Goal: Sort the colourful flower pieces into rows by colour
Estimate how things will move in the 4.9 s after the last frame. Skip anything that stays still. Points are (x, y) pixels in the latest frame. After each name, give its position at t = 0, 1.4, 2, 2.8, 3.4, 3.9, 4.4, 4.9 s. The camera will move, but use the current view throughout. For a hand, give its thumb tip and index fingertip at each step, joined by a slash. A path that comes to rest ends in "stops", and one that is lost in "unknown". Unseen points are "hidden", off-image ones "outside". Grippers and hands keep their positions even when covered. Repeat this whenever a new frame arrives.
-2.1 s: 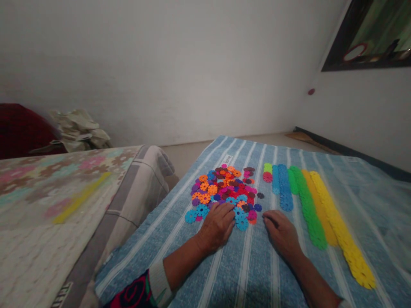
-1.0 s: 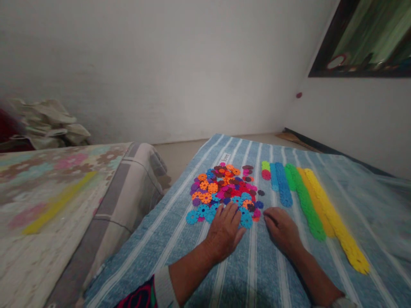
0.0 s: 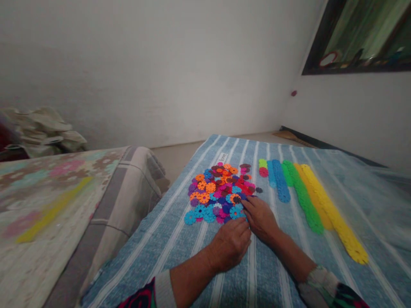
left hand: (250, 240)/(251, 238) (238, 228)/(244, 222) (233, 221)/(239, 214) (234, 219)/(239, 214) (235, 219)/(239, 213) (235, 217)/(239, 213) stops
right hand: (246, 210)/(240, 204) (245, 212)/(238, 208) (244, 211)/(236, 207) (242, 195)/(245, 184) (254, 192)/(255, 184) (256, 187)/(256, 181) (261, 178)/(259, 187) (260, 177)/(259, 186)

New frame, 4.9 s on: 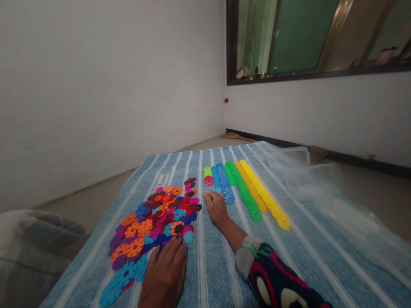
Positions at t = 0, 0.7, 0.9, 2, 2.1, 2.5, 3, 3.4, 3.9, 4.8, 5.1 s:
pale blue flower piece: (152, 264) (152, 264) (152, 264) (152, 264) (152, 264) (152, 264) (152, 264) (152, 264) (152, 264) (152, 264) (153, 273)
left hand: (181, 257)/(187, 248) (182, 257)/(187, 247) (181, 258)/(188, 247) (182, 266)/(191, 256) (184, 266)/(192, 257) (156, 258)/(162, 252) (141, 257)/(145, 253) (140, 259)/(141, 259) (147, 264)/(146, 262) (149, 275)/(140, 281) (148, 278)/(138, 284)
right hand: (205, 194)/(206, 204) (206, 197)/(207, 207) (206, 197)/(207, 207) (195, 220)/(195, 222) (194, 223)/(193, 224) (187, 236)/(183, 232) (181, 256)/(177, 243) (180, 281)/(173, 255) (177, 281)/(175, 258) (176, 273)/(176, 265) (177, 267)/(176, 265)

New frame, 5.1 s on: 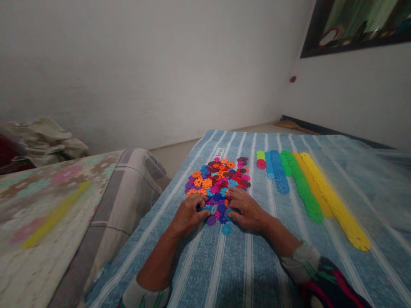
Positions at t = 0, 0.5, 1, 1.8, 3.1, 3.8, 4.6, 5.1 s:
blue flower piece: (229, 214) (229, 212) (216, 209) (219, 202) hidden (280, 187) (285, 192) (285, 192)
pale blue flower piece: (213, 210) (209, 223) stops
left hand: (208, 211)/(202, 211) (202, 204)/(195, 208) (214, 206)/(212, 210) (220, 204)/(222, 206) (202, 195)/(201, 197) (201, 199)/(201, 201) (205, 208)/(201, 208) (206, 207)/(204, 205)
right hand: (228, 214)/(226, 213) (226, 210)/(226, 211) (218, 210)/(217, 212) (219, 206)/(216, 206) unknown

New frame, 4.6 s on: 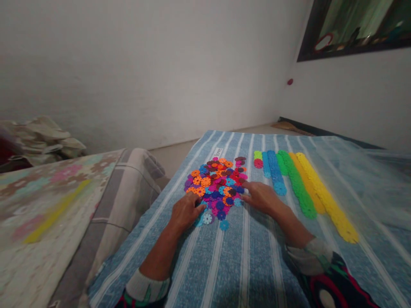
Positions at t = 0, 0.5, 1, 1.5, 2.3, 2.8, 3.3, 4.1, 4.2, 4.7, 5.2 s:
blue flower piece: hidden (202, 205) (204, 206) (216, 207) (280, 182) (281, 185) (280, 187) (280, 191) stops
left hand: (203, 205)/(199, 206) (205, 205)/(202, 203) (206, 209)/(202, 208) (214, 205)/(213, 208) (208, 200)/(205, 205) (204, 199)/(201, 208) (197, 199)/(197, 202) (199, 203)/(200, 205) (200, 204)/(201, 205) (204, 206)/(203, 207) (199, 204)/(200, 204)
right hand: (242, 196)/(240, 188) (226, 208)/(227, 207) (223, 209)/(224, 209) (220, 208)/(218, 207) (287, 186)/(281, 186) (288, 186)/(283, 185) (252, 194)/(250, 192) (241, 206)/(242, 207) (240, 204)/(240, 206) (220, 211)/(220, 204) (223, 206)/(225, 202)

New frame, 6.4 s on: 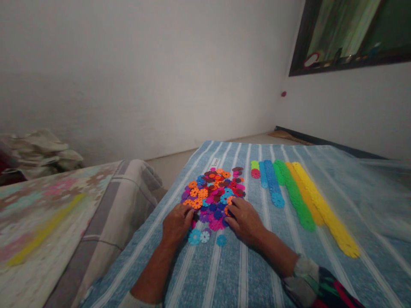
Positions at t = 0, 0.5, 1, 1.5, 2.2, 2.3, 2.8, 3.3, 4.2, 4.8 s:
bunch of orange flower pieces: (195, 204) (196, 204) (197, 202) (195, 202) (186, 203) (187, 203) (180, 201) (188, 199) (202, 195) (199, 193)
turquoise flower piece: (230, 201) (238, 218) stops
left hand: (193, 209)/(193, 212) (192, 205)/(192, 208) (199, 205)/(195, 203) (193, 202)/(192, 204) (184, 202)/(183, 205) (184, 201)/(183, 205) (177, 200)/(175, 201) unknown
right hand: (227, 218)/(228, 214) (241, 227)/(238, 223) (242, 226)/(238, 222) stops

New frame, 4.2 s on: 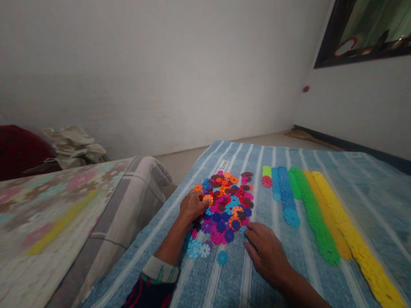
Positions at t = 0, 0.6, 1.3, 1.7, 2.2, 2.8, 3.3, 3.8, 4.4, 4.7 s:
bunch of orange flower pieces: (207, 200) (204, 199) (207, 199) (208, 200) (209, 200) (209, 200) (221, 190) (263, 181) stops
left hand: (208, 201)/(203, 204) (205, 197)/(198, 200) (206, 199)/(201, 200) (207, 201)/(203, 201) (207, 202)/(206, 201) (208, 202)/(204, 203) (222, 191)/(221, 186) (261, 182)/(262, 181) (263, 182)/(268, 178) (263, 182)/(267, 177)

